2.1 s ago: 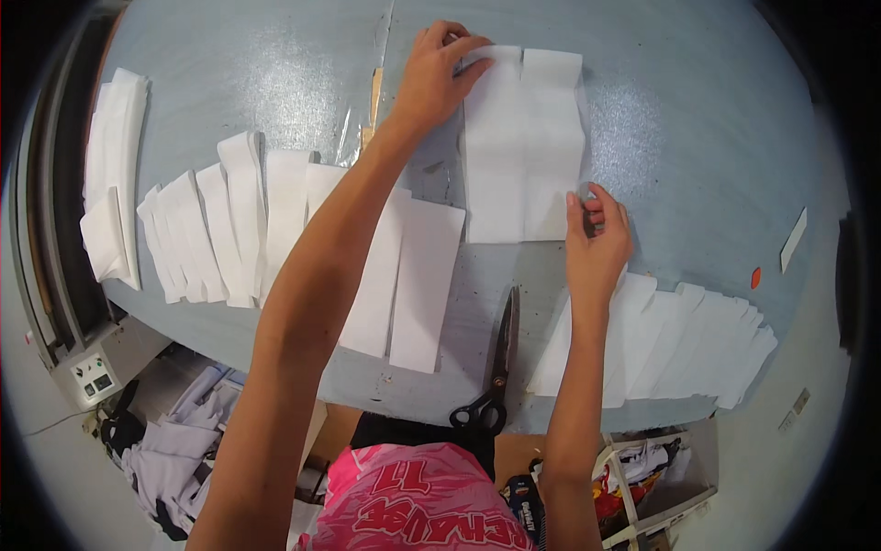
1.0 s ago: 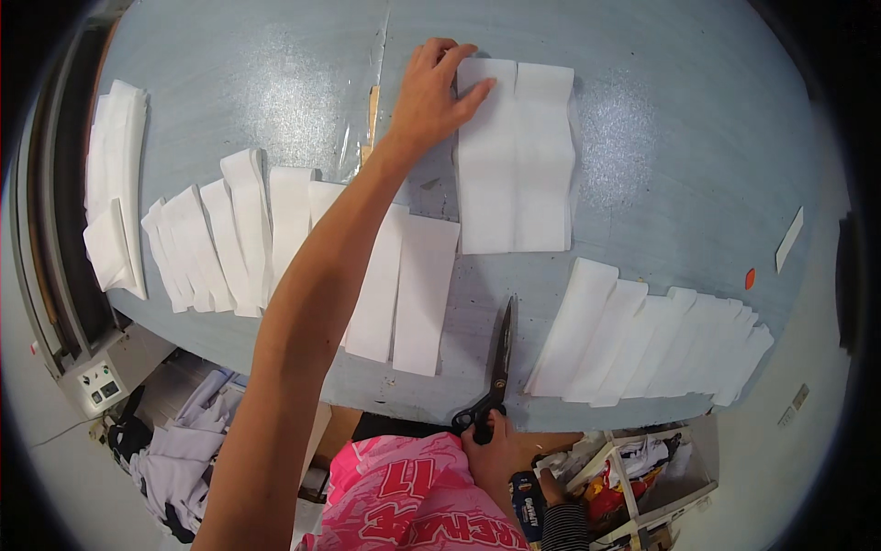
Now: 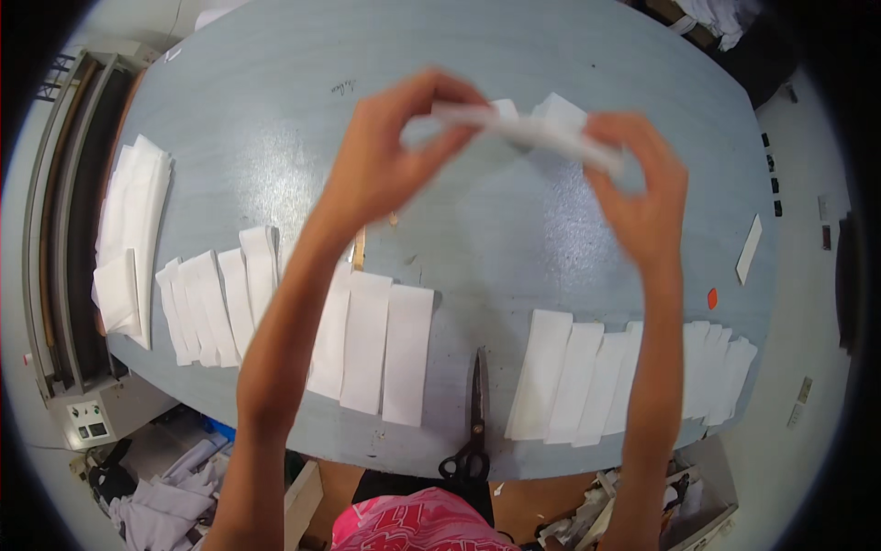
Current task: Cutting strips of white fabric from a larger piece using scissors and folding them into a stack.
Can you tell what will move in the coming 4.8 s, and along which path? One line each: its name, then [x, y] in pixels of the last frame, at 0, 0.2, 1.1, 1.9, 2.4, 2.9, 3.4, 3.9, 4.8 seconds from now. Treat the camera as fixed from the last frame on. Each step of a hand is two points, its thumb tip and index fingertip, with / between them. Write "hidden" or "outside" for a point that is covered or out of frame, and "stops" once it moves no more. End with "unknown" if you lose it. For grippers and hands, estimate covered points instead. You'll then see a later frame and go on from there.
folded white fabric piece: [530, 128] [541, 198] [493, 253] [487, 244] [489, 249] [481, 252] [483, 253] stops
left hand: [471, 132]/[474, 107] [464, 280]/[473, 272] [456, 198]/[451, 170] [464, 167]/[464, 160] [463, 170]/[464, 162] [459, 169]/[459, 162] [460, 169]/[462, 163] [462, 173]/[465, 161] [469, 240]/[474, 198]
right hand: [592, 165]/[591, 136] [569, 281]/[563, 260] [534, 210]/[551, 180] [505, 198]/[512, 179] [524, 282]/[533, 279] [523, 265]/[539, 249] [527, 172]/[523, 164] [508, 172]/[511, 152] [474, 289]/[483, 222]

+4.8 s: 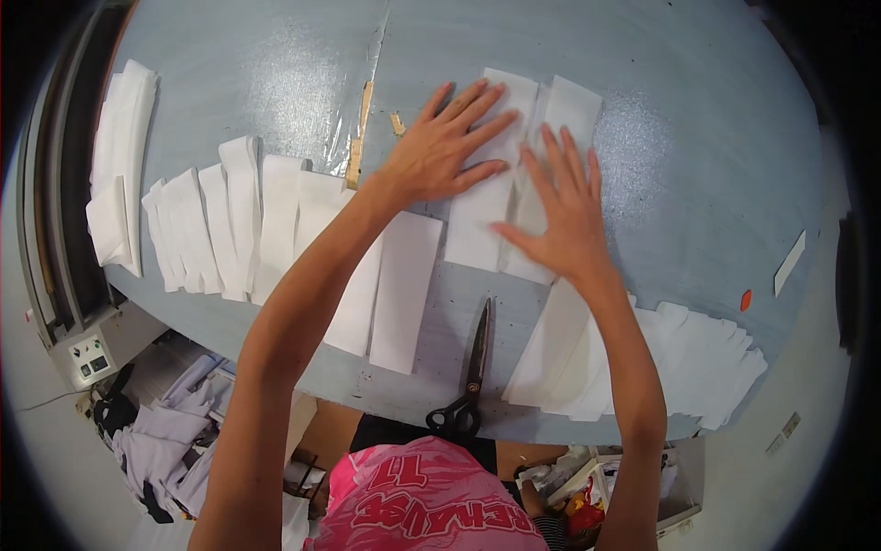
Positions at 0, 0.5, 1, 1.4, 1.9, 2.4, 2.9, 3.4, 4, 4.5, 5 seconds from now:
black tailor scissors: [472, 387] [472, 387] [472, 387] [472, 387] [475, 389] [506, 349] [504, 327] [502, 326] [504, 307] [511, 292] [512, 282]
left hand: [502, 163]/[515, 112] [505, 114]/[501, 67] [507, 134]/[511, 88] [510, 135]/[507, 82] [504, 146]/[509, 86] [507, 155]/[513, 101] stops
right hand: [499, 225]/[524, 143] [499, 239]/[527, 159] [545, 167]/[568, 103] [469, 404]/[482, 402] [443, 429]/[467, 416] [478, 399]/[487, 402] [471, 374]/[481, 380] [470, 373]/[474, 384] [469, 355]/[474, 365] [477, 343]/[480, 356] [478, 327]/[481, 342]

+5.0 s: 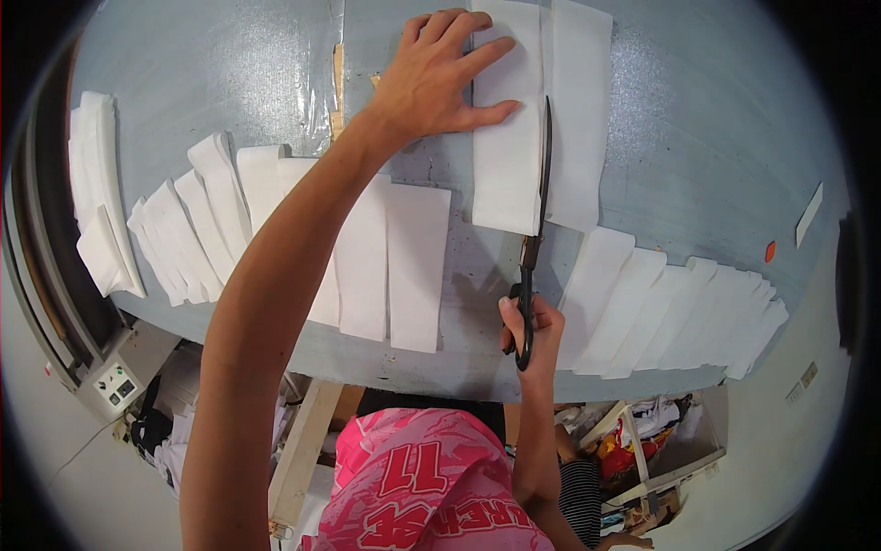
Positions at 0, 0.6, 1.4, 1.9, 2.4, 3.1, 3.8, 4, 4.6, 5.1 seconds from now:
black tailor scissors: [531, 245] [533, 237] [547, 202] [547, 191] [553, 178] [555, 180] [554, 147] [556, 146] [555, 131] [549, 143]
folded white fabric piece: [538, 117] [538, 115] [539, 112] [538, 110] [539, 106] [531, 103] [526, 97] [525, 96] [521, 94] [503, 90]
right hand: [501, 299]/[505, 314] [504, 285]/[508, 300] [516, 263]/[520, 281] [518, 255]/[523, 277] [525, 244]/[532, 269] [527, 252]/[534, 274] [531, 215]/[543, 246] [535, 214]/[546, 247] [537, 200]/[549, 233] [534, 217]/[543, 249]

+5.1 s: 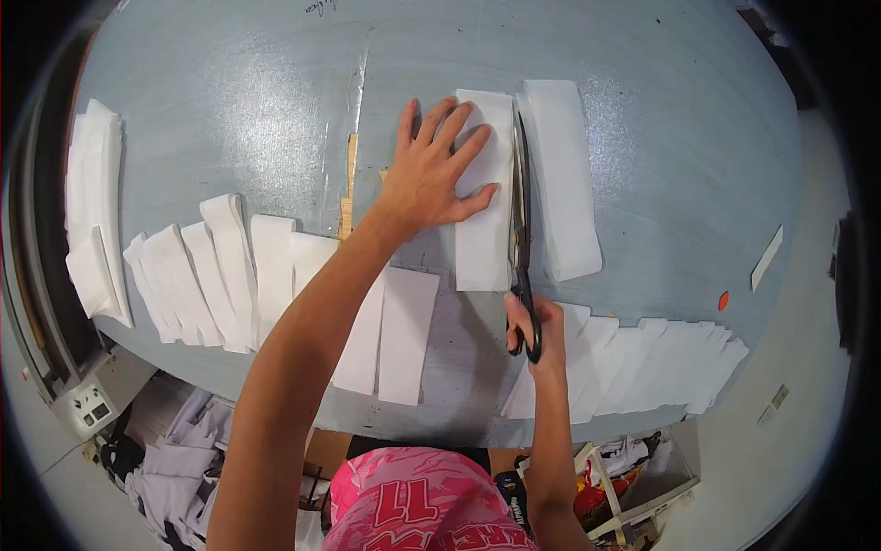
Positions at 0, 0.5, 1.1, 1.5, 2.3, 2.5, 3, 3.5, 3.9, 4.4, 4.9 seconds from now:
black tailor scissors: [520, 237] [519, 199] [549, 361] [478, 422] [503, 434] [501, 431] [484, 389] [472, 414] [478, 407] [353, 464] [353, 464]
folded white fabric piece: [487, 190] [483, 180] [479, 168] [512, 189] stops
stack of white fabric strips: [142, 291] [142, 291] [142, 291] [142, 291] [142, 291] [142, 291] [142, 291] [142, 291] [148, 293] [154, 314] [134, 308]
right hand: [505, 295]/[512, 320] [503, 248]/[516, 282] [518, 406]/[530, 421] [470, 464]/[482, 459] [501, 453]/[515, 442] [498, 445]/[511, 432] [472, 397]/[489, 387] [458, 431]/[490, 418] [454, 425]/[491, 410] [382, 416]/[396, 404] [133, 255]/[124, 240]

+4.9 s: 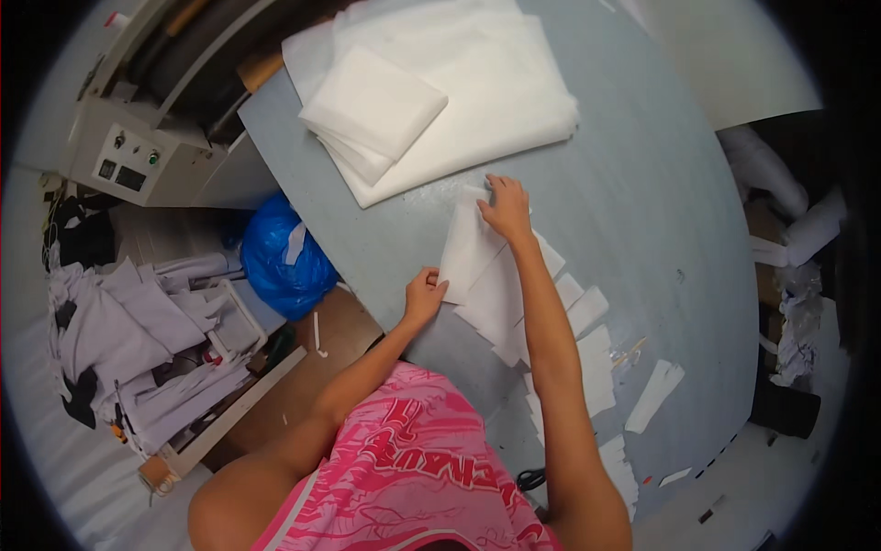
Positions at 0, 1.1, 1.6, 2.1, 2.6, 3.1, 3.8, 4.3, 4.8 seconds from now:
stack of white fabric strips: [464, 245] [482, 229] [519, 260] [509, 286] [499, 269] [515, 289] [539, 323] [537, 321] [533, 288]
left hand: [446, 281]/[441, 275] [455, 277]/[446, 269] [471, 297]/[456, 268] [480, 306]/[480, 307] [468, 302]/[457, 291] [470, 319]/[465, 318] [515, 328]/[531, 263] [505, 330]/[507, 324] [498, 311]/[493, 302]
right hand: [484, 199]/[489, 178] [509, 203]/[517, 201] [530, 268]/[534, 260] [545, 247]/[548, 240] [529, 238]/[534, 230] [550, 263]/[552, 255] [539, 372]/[532, 352] [571, 292]/[577, 280] [560, 257]/[567, 249]

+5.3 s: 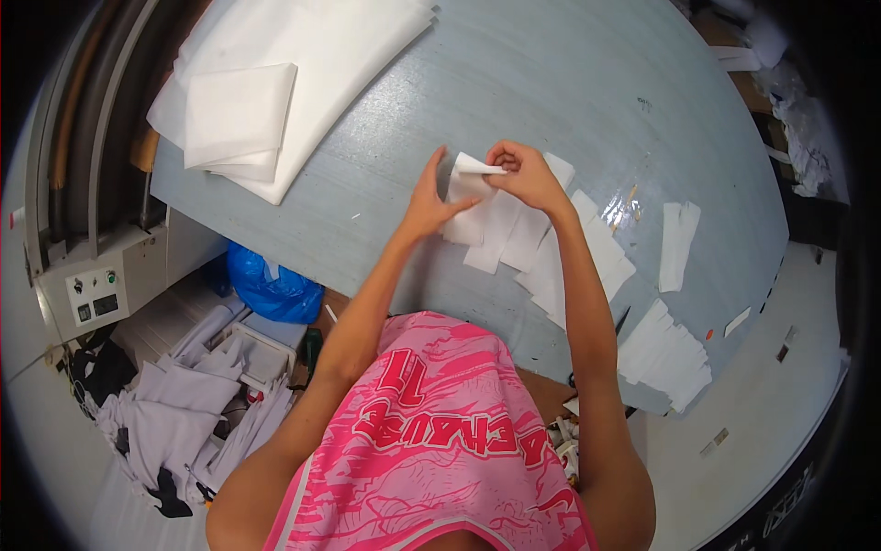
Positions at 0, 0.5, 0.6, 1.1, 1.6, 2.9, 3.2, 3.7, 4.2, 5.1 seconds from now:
stack of white fabric strips: [469, 194] [504, 217] [501, 215] [496, 212] [534, 221] [565, 262] [556, 244] [557, 255] [592, 279] [577, 263]
left hand: [474, 195]/[444, 149] [484, 250]/[483, 240] [481, 249]/[478, 237] [481, 252]/[463, 225] [517, 245]/[515, 237] [542, 284]/[539, 279] [532, 272]/[524, 261] [532, 277]/[522, 253] [564, 307]/[559, 297] [561, 290]/[552, 257]
right hand: [493, 176]/[492, 166] [529, 170]/[529, 155] [524, 170]/[525, 156] [523, 173]/[527, 161] [577, 184]/[580, 174] [599, 228]/[603, 217] [585, 213]/[591, 198] [585, 238]/[585, 226] [635, 250]/[636, 240] [596, 237]/[601, 224]

